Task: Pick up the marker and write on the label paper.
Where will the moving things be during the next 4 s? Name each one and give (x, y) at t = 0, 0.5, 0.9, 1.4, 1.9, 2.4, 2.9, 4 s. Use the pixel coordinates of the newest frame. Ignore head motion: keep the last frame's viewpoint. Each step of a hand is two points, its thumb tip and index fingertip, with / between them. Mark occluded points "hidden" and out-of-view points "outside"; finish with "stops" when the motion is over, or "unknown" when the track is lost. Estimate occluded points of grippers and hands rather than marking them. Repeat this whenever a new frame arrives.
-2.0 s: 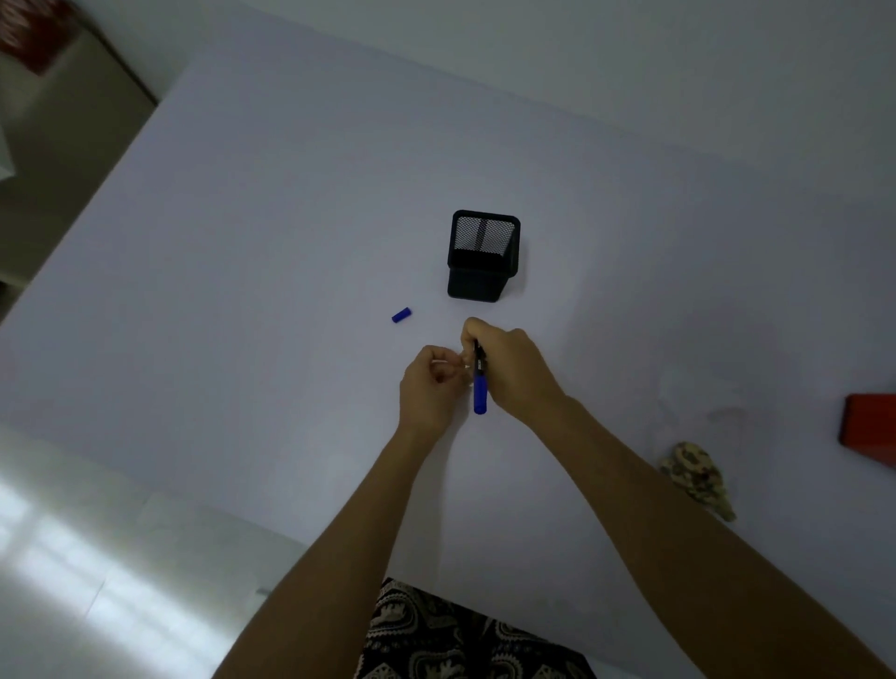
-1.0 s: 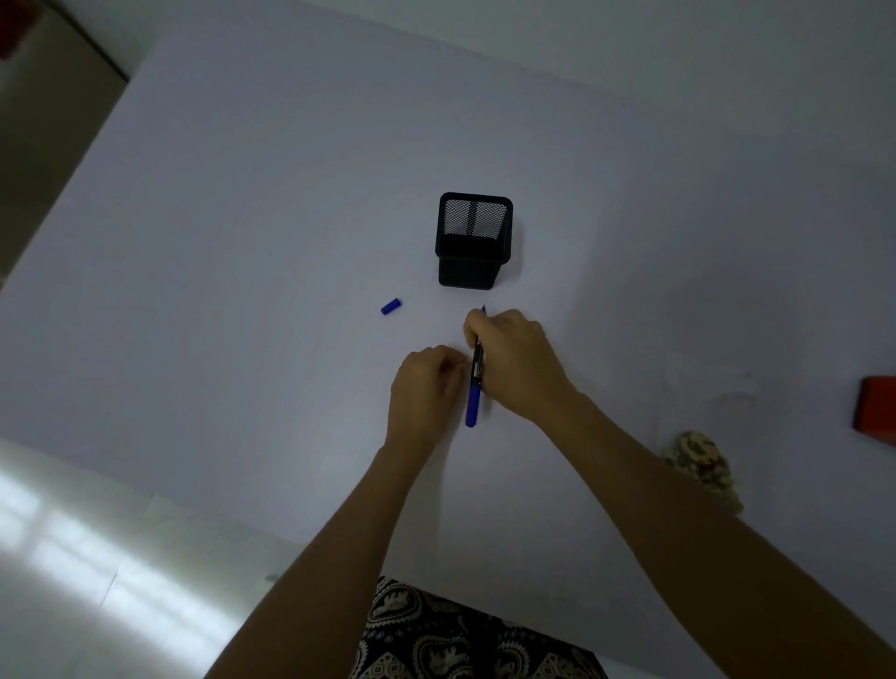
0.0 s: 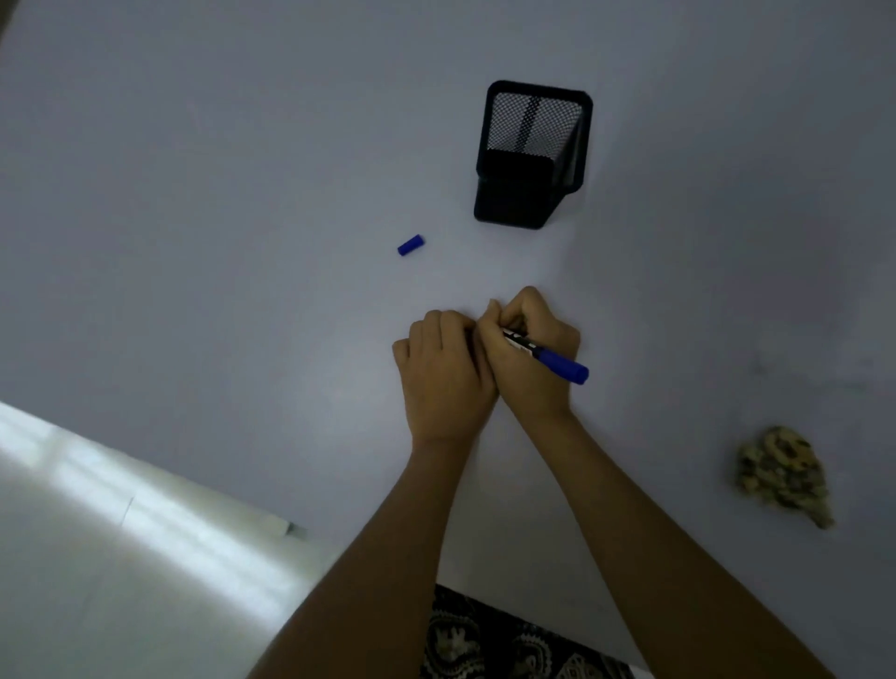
left hand: (473, 338)/(468, 342) (473, 336)/(468, 340) (477, 334)/(467, 330) (481, 340)/(474, 323) (476, 339)/(468, 323) (477, 341)/(471, 327) (483, 334)/(467, 312) (481, 337)/(470, 324)

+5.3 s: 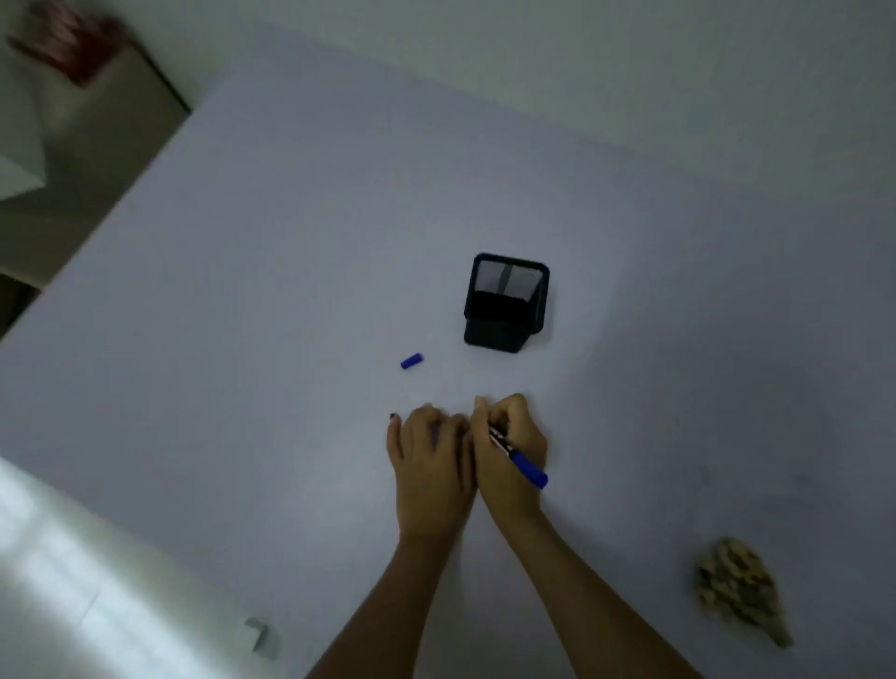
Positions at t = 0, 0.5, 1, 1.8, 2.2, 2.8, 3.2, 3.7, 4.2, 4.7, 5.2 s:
blue marker: (511, 451) (454, 409) (400, 369) (430, 328) (603, 159) (723, 54) outside outside (597, 202) (537, 292) (539, 289)
small blue marker cap: (412, 361) (412, 361) (404, 356) (379, 256) (348, 131) (435, 77) (519, 49) (525, 184) (528, 240) hidden hidden
left hand: (470, 444)/(463, 428) (477, 473)/(477, 438) (435, 452)/(445, 432) (383, 341)/(398, 298) (306, 126)/(331, 97) (389, 65)/(430, 4) (480, 9)/outside outside (461, 214)/(459, 183) (465, 304)/(465, 297) (462, 313)/(460, 303)

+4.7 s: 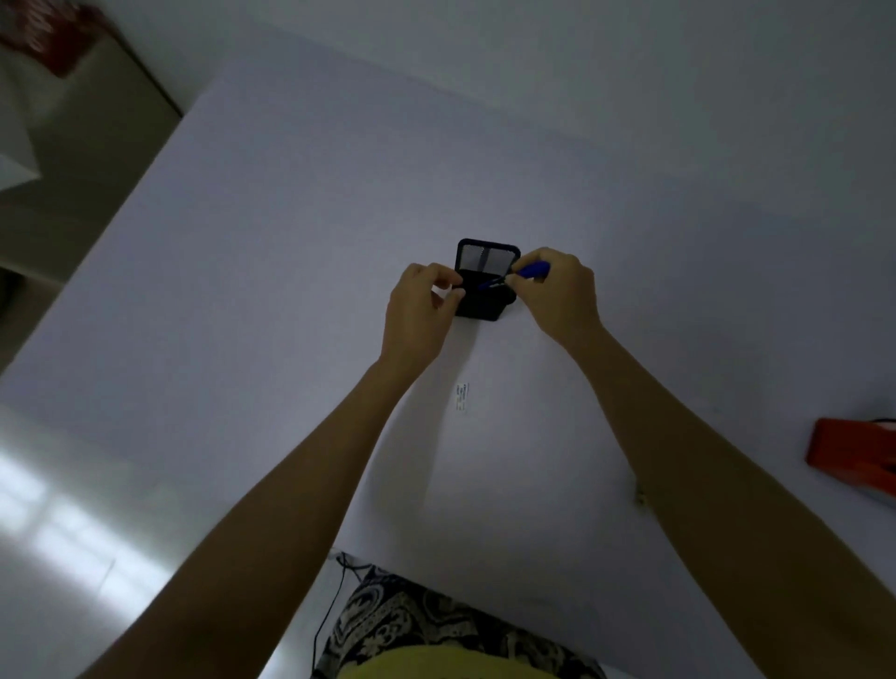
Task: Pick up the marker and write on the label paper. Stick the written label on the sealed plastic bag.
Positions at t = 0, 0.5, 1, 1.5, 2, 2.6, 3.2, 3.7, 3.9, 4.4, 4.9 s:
small white label: (462, 396) (462, 396) (462, 396) (457, 408) (461, 395) (477, 311) (701, 37) (734, 74) (756, 62) (687, 137) (468, 320)
left hand: (456, 288)/(455, 282) (454, 295)/(452, 287) (441, 372)/(435, 356) (451, 411)/(440, 384) (467, 402)/(445, 385) (478, 310)/(484, 312) (629, 34)/outside (702, 104)/(664, 74) (714, 95)/(686, 75) (626, 141)/(612, 130) (459, 311)/(461, 308)
right hand: (511, 278)/(516, 273) (499, 282)/(509, 272) (463, 383)/(471, 363) (456, 396)/(465, 392) (461, 393)/(462, 391) (497, 306)/(483, 302) (701, 72)/(653, 62) (711, 89)/(666, 78) (727, 92)/(682, 81) (683, 142)/(642, 126) (498, 348)/(486, 344)

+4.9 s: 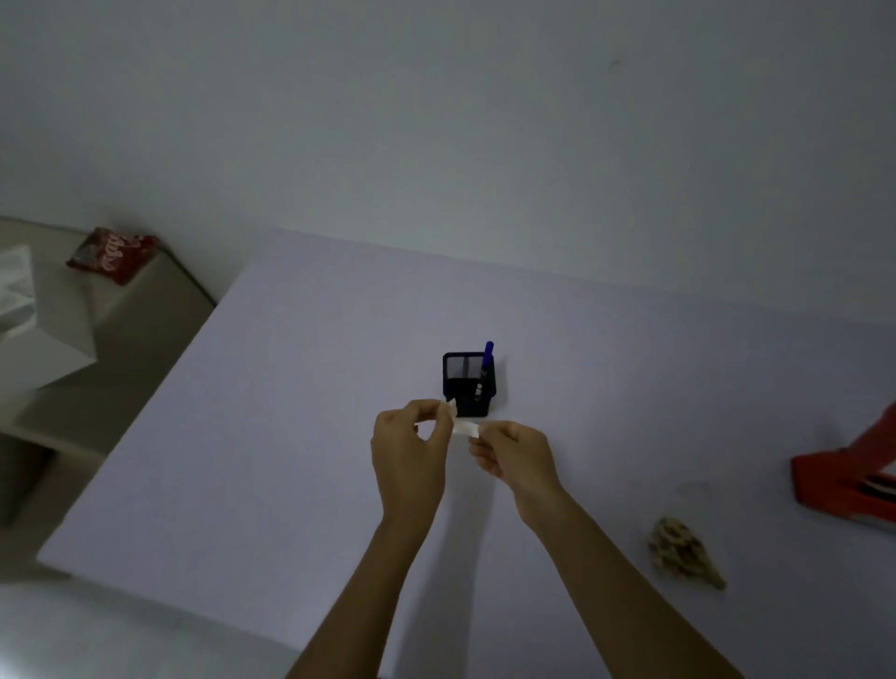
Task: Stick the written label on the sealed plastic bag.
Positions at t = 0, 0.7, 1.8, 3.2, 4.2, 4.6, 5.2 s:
small white label: (452, 407) (461, 430) (696, 500) (691, 491) stops
white label backing strip: (466, 428) (469, 472) stops
left hand: (445, 403)/(446, 402) (459, 434)/(454, 429) (673, 495)/(674, 495) (664, 495)/(660, 485) (660, 493)/(656, 485) (662, 509)/(656, 496) (666, 521)/(652, 497)
right hand: (484, 432)/(474, 431) (483, 431)/(475, 439) (699, 506)/(691, 507) (677, 496)/(696, 491) (695, 499)/(708, 492) (708, 507)/(700, 488) (706, 533)/(693, 504)

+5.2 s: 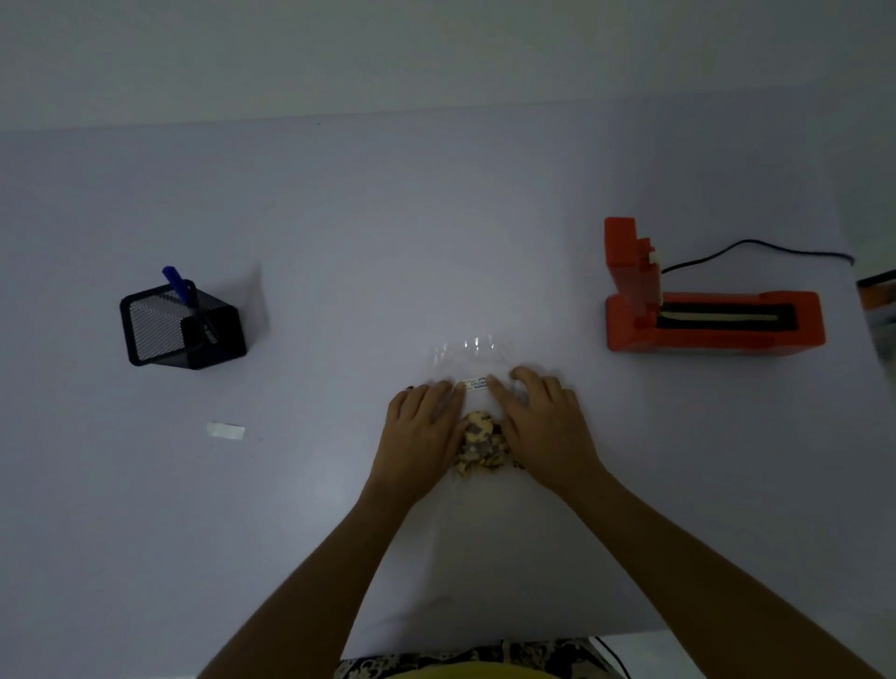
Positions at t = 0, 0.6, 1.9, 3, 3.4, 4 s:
red heat sealer: (715, 319) (715, 319) (705, 322) (699, 309) (695, 313) (579, 225)
left hand: (462, 416)/(454, 389) (465, 467)/(434, 415) (586, 351)/(578, 275) (689, 385)/(713, 299) (665, 387)/(690, 304) (546, 298)/(541, 205)
right hand: (508, 414)/(501, 381) (489, 469)/(517, 411) (807, 351)/(836, 334) (812, 384)/(826, 323) (796, 390)/(826, 323) (675, 287)/(691, 217)

